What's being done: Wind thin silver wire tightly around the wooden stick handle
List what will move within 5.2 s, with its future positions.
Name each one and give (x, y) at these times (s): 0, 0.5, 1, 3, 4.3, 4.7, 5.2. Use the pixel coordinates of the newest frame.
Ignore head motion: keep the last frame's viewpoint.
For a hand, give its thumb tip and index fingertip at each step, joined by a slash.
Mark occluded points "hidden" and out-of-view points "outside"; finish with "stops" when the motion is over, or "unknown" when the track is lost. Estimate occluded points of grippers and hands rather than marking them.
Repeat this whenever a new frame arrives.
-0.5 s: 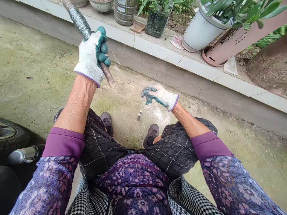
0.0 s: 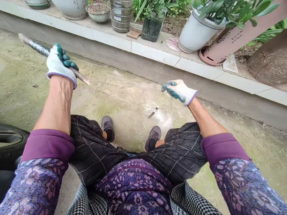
thick wooden stick wrapped in silver wire: (48, 54) (70, 54) (125, 65) (137, 100) (136, 96) (135, 79) (137, 99)
thin stick spool with a little wire: (153, 112) (171, 97) (152, 107) (158, 109) hidden (147, 111) (143, 116)
left hand: (59, 35)/(76, 54) (86, 56)/(84, 59) (132, 75)/(128, 76) (130, 98)/(131, 99) (131, 96)/(131, 95) (134, 83)/(133, 81) (130, 96)/(131, 98)
right hand: (163, 88)/(163, 91) (172, 86)/(169, 86) (130, 79)/(129, 78) (145, 89)/(142, 92) (144, 90)/(142, 92) (142, 96)/(140, 98) (143, 90)/(144, 94)

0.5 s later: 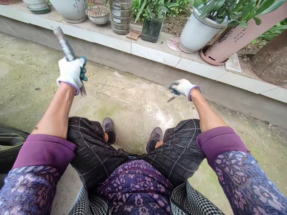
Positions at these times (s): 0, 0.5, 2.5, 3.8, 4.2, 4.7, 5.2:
thick wooden stick wrapped in silver wire: (70, 57) (125, 67) (138, 101) (137, 97) (135, 80) (138, 100) (136, 84)
thin stick spool with a little wire: (173, 98) (153, 108) (160, 110) hidden (148, 113) (144, 117) (145, 110)
left hand: (87, 59)/(84, 61) (132, 76)/(128, 77) (131, 100)/(132, 100) (132, 97)/(132, 96) (134, 85)/(134, 82) (131, 97)/(132, 99) (132, 86)/(132, 86)
right hand: (173, 86)/(171, 87) (130, 81)/(130, 79) (146, 90)/(143, 93) (145, 91)/(143, 94) (143, 97)/(141, 100) (144, 92)/(145, 95) (141, 95)/(139, 98)

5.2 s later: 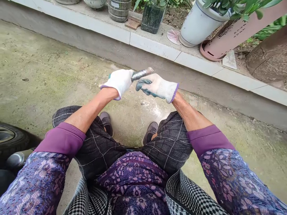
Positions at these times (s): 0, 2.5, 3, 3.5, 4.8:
thick wooden stick wrapped in silver wire: (135, 76) hidden (109, 56) (120, 64) (127, 79)
thin stick spool with a little wire: (143, 103) (195, 103) (169, 103) hidden (162, 104)
right hand: (140, 88)/(137, 92) (181, 88)/(181, 88) (142, 76)/(138, 71) (131, 79)/(131, 82) (140, 84)/(138, 87)

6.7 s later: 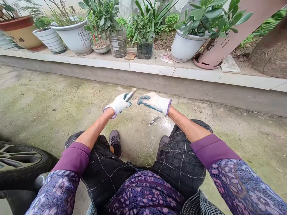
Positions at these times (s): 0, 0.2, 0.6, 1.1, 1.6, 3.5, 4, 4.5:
thick wooden stick wrapped in silver wire: (127, 98) (137, 115) (128, 100) (134, 105) (135, 109) (51, 91) (65, 86) (79, 82)
thin stick spool with a little wire: (154, 121) (155, 119) (149, 119) (135, 128) hidden (173, 111) hidden hidden
left hand: (131, 104)/(131, 99) (134, 115)/(136, 113) (132, 105)/(128, 100) (137, 109)/(135, 103) (133, 111)/(135, 107) (62, 85)/(62, 89) unknown
right hand: (140, 103)/(139, 105) (142, 104)/(142, 105) (139, 110)/(138, 112) (140, 103)/(140, 105) (142, 102)/(139, 103) (170, 99)/(169, 101) unknown

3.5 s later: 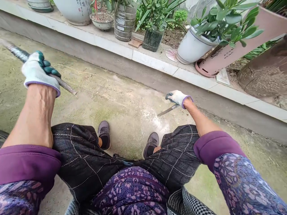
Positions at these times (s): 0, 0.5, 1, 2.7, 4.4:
thick wooden stick wrapped in silver wire: (28, 59) (51, 57) (72, 55) (132, 88) (137, 106)

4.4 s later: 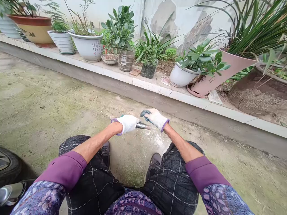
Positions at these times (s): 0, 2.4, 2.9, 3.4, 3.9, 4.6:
thick wooden stick wrapped in silver wire: (138, 125) hidden (131, 116) (135, 114) (135, 126) (133, 117)
thin stick spool with a little wire: hidden (149, 131) (146, 131) (144, 132) (145, 132) (142, 131)
right hand: (145, 116)/(141, 117) (140, 121)/(138, 123) (137, 124)/(135, 127) (141, 116)/(140, 119) (140, 121)/(139, 124) (140, 124)/(137, 126)

